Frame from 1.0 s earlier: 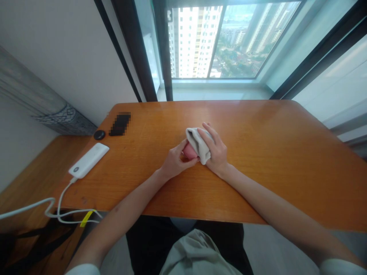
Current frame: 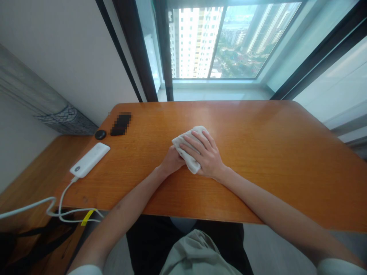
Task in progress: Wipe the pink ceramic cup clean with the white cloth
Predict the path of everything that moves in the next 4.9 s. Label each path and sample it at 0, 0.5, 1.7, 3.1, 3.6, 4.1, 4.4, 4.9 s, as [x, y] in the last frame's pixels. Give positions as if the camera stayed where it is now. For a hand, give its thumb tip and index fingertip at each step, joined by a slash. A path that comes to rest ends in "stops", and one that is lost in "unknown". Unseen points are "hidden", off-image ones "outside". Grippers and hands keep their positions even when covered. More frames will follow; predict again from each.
white cloth: [190, 149] [202, 142] [206, 139] [198, 145] [210, 138] [207, 139] [198, 144] [210, 139]
left hand: [193, 157]/[190, 154] [194, 156]/[190, 143] [191, 156]/[188, 143] [198, 159]/[195, 147] [198, 156]/[195, 140] [197, 157]/[193, 140] [195, 156]/[192, 147] [198, 157]/[193, 139]
right hand: [187, 162]/[180, 147] [198, 149]/[194, 133] [201, 148]/[198, 131] [192, 157]/[185, 143] [208, 138]/[203, 128] [201, 146]/[198, 130] [195, 151]/[190, 136] [207, 141]/[202, 127]

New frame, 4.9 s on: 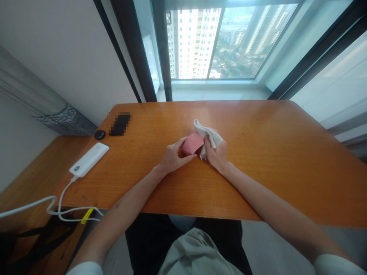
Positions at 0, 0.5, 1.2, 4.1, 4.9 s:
pink ceramic cup: [193, 144] [186, 149] [192, 144] [190, 146] hidden
white cloth: [208, 137] [197, 143] [208, 137] [198, 138] [192, 146]
left hand: [196, 156]/[191, 139] [193, 155]/[190, 144] [196, 155]/[191, 138] [185, 158]/[193, 148] [193, 157]/[187, 151]
right hand: [204, 140]/[200, 126] [194, 152]/[188, 136] [204, 141]/[199, 126] [195, 145]/[190, 130] [187, 158]/[180, 144]

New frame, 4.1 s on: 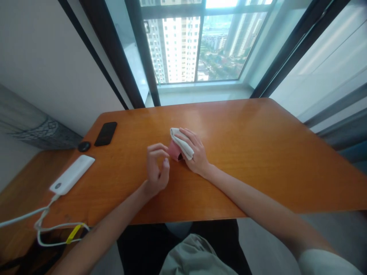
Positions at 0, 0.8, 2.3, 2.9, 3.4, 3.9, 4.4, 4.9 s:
white cloth: [182, 143] [177, 151] [181, 148] [180, 147] [177, 153] [178, 149] [184, 144] [184, 143]
left hand: [170, 163]/[178, 153] [181, 161]/[176, 155] unknown
right hand: [180, 149]/[174, 135] [174, 164]/[165, 150] [177, 156]/[170, 142] [179, 153]/[173, 139] [174, 162]/[166, 148] [176, 158]/[168, 144] [181, 151]/[174, 137] [181, 149]/[175, 137]

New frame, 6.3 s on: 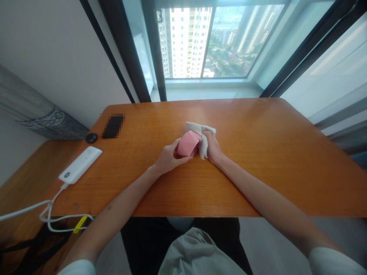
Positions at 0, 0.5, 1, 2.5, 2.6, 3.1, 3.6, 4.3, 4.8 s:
pink ceramic cup: [188, 144] [187, 144] [187, 145] [188, 144] [188, 145] [176, 156] [187, 147] stops
white cloth: [201, 136] [186, 149] [199, 136] [203, 138] [202, 137] [183, 150] [200, 139] [185, 147] [201, 140]
left hand: [191, 158]/[187, 140] [185, 153]/[182, 153] [190, 157]/[186, 141] [190, 158]/[185, 139] [192, 160]/[188, 139] [189, 163]/[182, 156] [189, 159]/[185, 141] [189, 158]/[184, 152] [187, 157]/[183, 141]
right hand: [203, 128]/[198, 134] [182, 165]/[169, 155] [201, 130]/[195, 136] [203, 130]/[197, 134] [201, 134]/[194, 131] [182, 157]/[172, 144] [200, 132]/[196, 137] [182, 159]/[173, 147] [199, 133]/[196, 138]

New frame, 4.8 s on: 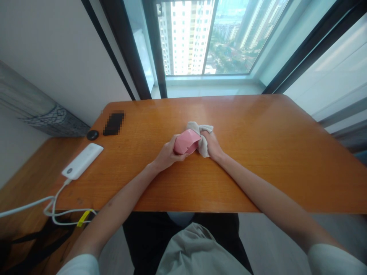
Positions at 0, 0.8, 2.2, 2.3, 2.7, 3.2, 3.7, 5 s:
pink ceramic cup: [186, 142] [179, 148] hidden hidden [179, 142] [181, 140] stops
white cloth: [201, 137] [187, 145] [182, 148] [183, 144] [192, 139] [198, 138] stops
right hand: [200, 130]/[197, 135] [185, 152]/[177, 138] [180, 159]/[168, 147] [181, 155]/[170, 142] [192, 143]/[183, 129] [195, 135]/[189, 131] [194, 137]/[190, 134] [195, 141]/[190, 125]

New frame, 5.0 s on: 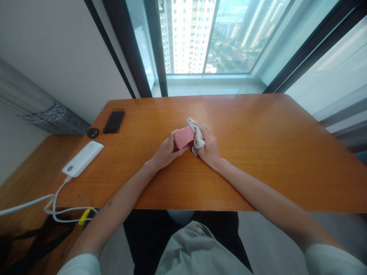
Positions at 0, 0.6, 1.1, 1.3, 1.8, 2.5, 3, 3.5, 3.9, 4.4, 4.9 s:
pink ceramic cup: [184, 138] [175, 151] [180, 145] [182, 143] [185, 140] [179, 150] [184, 141] [184, 139] [181, 147] [184, 143] [186, 138]
white cloth: [197, 136] [185, 143] [189, 140] [193, 137] [199, 136] [187, 143] [198, 135] [199, 135] [189, 141] [193, 137] [200, 134]
left hand: [187, 149]/[181, 132] [188, 157]/[182, 143] [188, 152]/[183, 139] [189, 152]/[184, 134] [188, 152]/[183, 132] [186, 158]/[182, 146] [190, 151]/[184, 136] [188, 151]/[183, 137] [187, 154]/[184, 139] [190, 152]/[186, 139] [188, 150]/[183, 134]
right hand: [196, 139]/[192, 123] [183, 151]/[173, 142] [186, 144]/[183, 130] [189, 141]/[187, 127] [192, 138]/[190, 125] [184, 150]/[176, 139] [191, 138]/[189, 125] [191, 137]/[189, 124] [186, 145]/[180, 132] [186, 145]/[186, 126] [192, 138]/[188, 122]

